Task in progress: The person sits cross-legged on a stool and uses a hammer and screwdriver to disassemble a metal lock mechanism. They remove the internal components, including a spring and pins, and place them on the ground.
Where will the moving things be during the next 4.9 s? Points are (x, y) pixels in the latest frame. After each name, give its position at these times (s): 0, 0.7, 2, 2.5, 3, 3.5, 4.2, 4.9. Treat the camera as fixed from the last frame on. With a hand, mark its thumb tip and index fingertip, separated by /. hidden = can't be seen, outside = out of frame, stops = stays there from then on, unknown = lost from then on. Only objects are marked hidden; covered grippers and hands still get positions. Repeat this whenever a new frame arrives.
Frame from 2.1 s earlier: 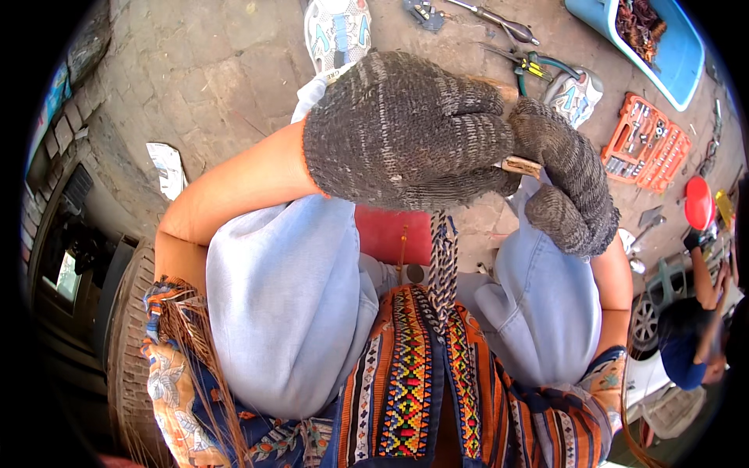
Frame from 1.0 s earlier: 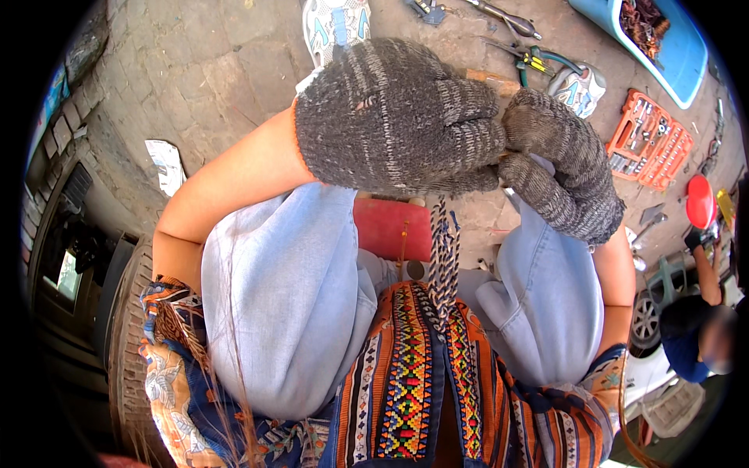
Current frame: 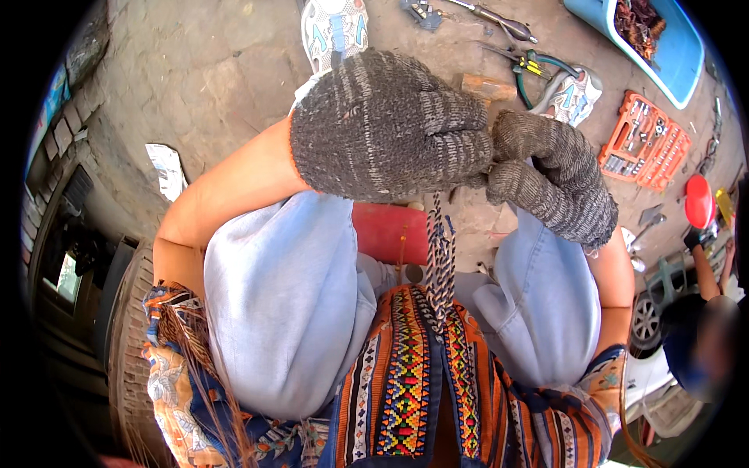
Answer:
small brass lock mechanism: (490, 167) (498, 134) (504, 97) (460, 63) (508, 122) (483, 124) (444, 63) (438, 53)
left hand: (434, 168)/(481, 145) (442, 141)/(474, 108) (435, 101)/(473, 79) (416, 90)/(434, 61) (445, 145)/(481, 102) (444, 144)/(472, 103) (443, 64)/(442, 75) (433, 57)/(439, 68)
right hand: (497, 179)/(482, 144) (503, 160)/(509, 119) (571, 114)/(550, 79) (621, 107)/(612, 108) (505, 138)/(501, 101) (498, 133)/(495, 98) (529, 81)/(536, 70) (519, 82)/(531, 56)

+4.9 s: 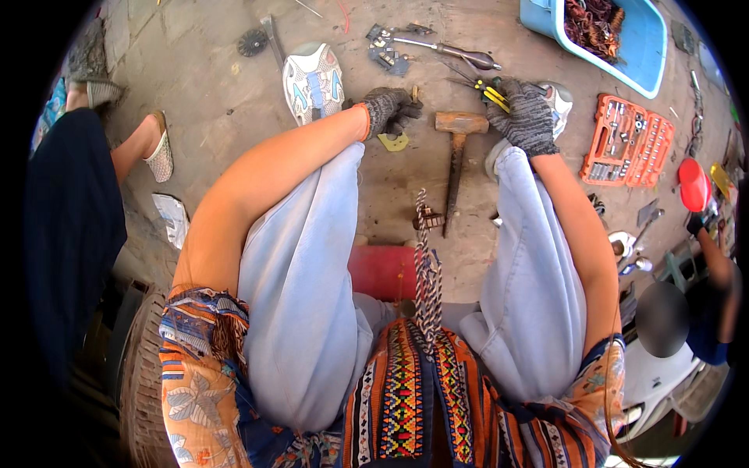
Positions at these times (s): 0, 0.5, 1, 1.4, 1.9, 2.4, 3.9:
small brass lock mechanism: (414, 95) (415, 96) (421, 89) (425, 84) (432, 92) (432, 92) (493, 108)
yellow and black screwdriver: (485, 89) (480, 101) (465, 100) (474, 106) (474, 108) (472, 116) (519, 94)
left hand: (411, 99)/(419, 109) (391, 114)/(388, 100) (413, 89)/(395, 78) (415, 78)/(413, 69) (428, 94)/(426, 86) (424, 96)/(423, 86) (489, 113)/(488, 103)
right hand: (493, 111)/(501, 84) (490, 116)/(486, 82) (474, 119)/(465, 95) (492, 129)/(480, 102) (493, 126)/(482, 103) (481, 124)/(480, 113) (504, 103)/(498, 110)

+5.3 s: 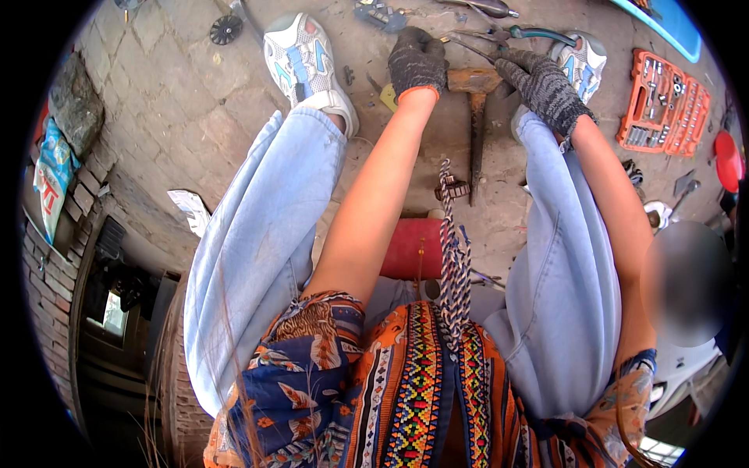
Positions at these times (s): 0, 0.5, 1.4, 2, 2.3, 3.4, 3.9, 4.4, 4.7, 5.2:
small brass lock mechanism: (444, 40) (446, 41) (439, 33) (439, 29) (446, 39) hidden outside outside stops
yellow and black screwdriver: (489, 56) (492, 61) (478, 42) (471, 33) (481, 38) outside stops
rusty hammer: (477, 117) (477, 117) (477, 117) (477, 117) (477, 117) (474, 113) (459, 45) outside outside outside
left hand: (433, 43)/(426, 42) (440, 44)/(430, 43) (440, 39)/(428, 37) (443, 34)/(432, 32) (448, 40)/(438, 39) outside outside outside outside outside
right hand: (502, 68)/(499, 57) (499, 69)/(500, 59) (486, 54)/(485, 43) (494, 52)/(484, 38) (482, 47)/(484, 37) (464, 118)/(486, 112) (444, 57)/(444, 55) outside outside outside

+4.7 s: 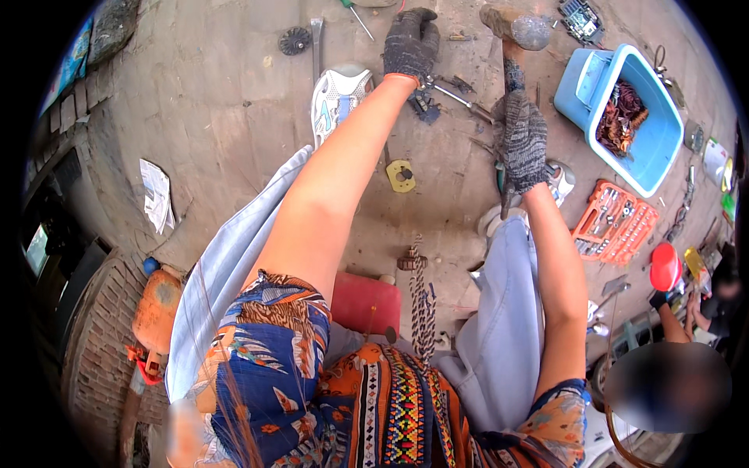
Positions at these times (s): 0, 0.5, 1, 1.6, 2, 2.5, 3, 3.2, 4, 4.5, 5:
small brass lock mechanism: (460, 37) (460, 37) (460, 37) (460, 37) (460, 37) (487, 70) (520, 117) (499, 153) (503, 196) (497, 193) (502, 190)
rusty hammer: (514, 77) (523, 78) (511, 78) (490, 77) (504, 73) (525, 96) stops
left hand: (432, 29)/(430, 19) (419, 25)/(417, 18) (441, 42)/(435, 30) (428, 46)/(425, 36) (425, 43)/(424, 34) (461, 41)/(454, 30) (504, 118)/(521, 101) (493, 169)/(517, 146) (490, 204)/(501, 177) (476, 201)/(487, 170) (478, 185)/(486, 163)
right hand: (498, 112)/(503, 93) (507, 118)/(510, 92) (501, 113)/(500, 91) (491, 110)/(492, 89) (493, 107)/(497, 84) (510, 119)/(525, 115) (518, 145)/(527, 122) (506, 168)/(508, 134) (506, 215)/(519, 184) (501, 213)/(503, 175) (494, 203)/(504, 171)

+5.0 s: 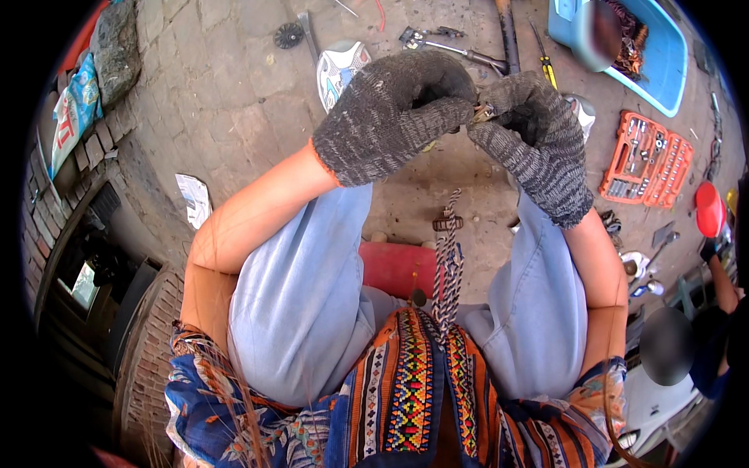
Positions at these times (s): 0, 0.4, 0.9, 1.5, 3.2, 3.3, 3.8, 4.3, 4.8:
small brass lock mechanism: (482, 113) (479, 120) hidden hidden (394, 65) (387, 70) (394, 73) (382, 75) (352, 56)
left hand: (458, 116)/(465, 92) (451, 123)/(457, 107) (438, 132)/(444, 116) (422, 86)/(427, 83) (385, 67)/(401, 57) (377, 71)/(391, 64) (388, 82)/(402, 76) (386, 81)/(392, 78) (357, 60)/(364, 56)
right hand: (483, 133)/(487, 97) (485, 134)/(493, 99) (507, 108)/(504, 84) (476, 135)/(472, 121) (545, 80)/(554, 58) (534, 74)/(543, 52) (475, 79)/(471, 65) (419, 58)/(416, 48) (375, 21)/(382, 14)

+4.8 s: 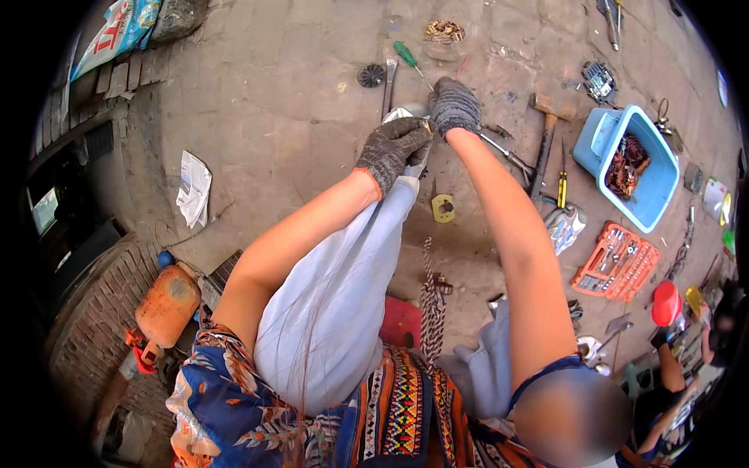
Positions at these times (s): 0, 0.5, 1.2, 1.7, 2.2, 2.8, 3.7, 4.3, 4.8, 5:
small brass lock mechanism: (426, 125) (446, 127) (480, 182) (486, 197) (484, 190) (478, 192) (471, 195) (475, 210) (462, 229) (460, 200)
green-handled screwdriver: (412, 63) (450, 105) (518, 204) (491, 207) (486, 203) (486, 186) (496, 197) (488, 207) (476, 216) (484, 209)
left hand: (427, 130)/(431, 128) (443, 142)/(447, 126) (475, 187)/(484, 182) (474, 201)/(489, 192) (469, 195)/(487, 183) (473, 213)/(481, 199) (470, 199)/(474, 197) (470, 217)/(479, 208) (454, 230)/(464, 223) (453, 207)/(459, 198)
right hand: (440, 93)/(447, 88) (498, 192)/(501, 184) (523, 227)/(518, 203) (512, 239)/(506, 215) (500, 231)/(492, 211) (492, 222)/(487, 191) (497, 214)/(496, 212) (490, 216)/(487, 229) (483, 229)/(481, 240) (484, 220)/(492, 213)

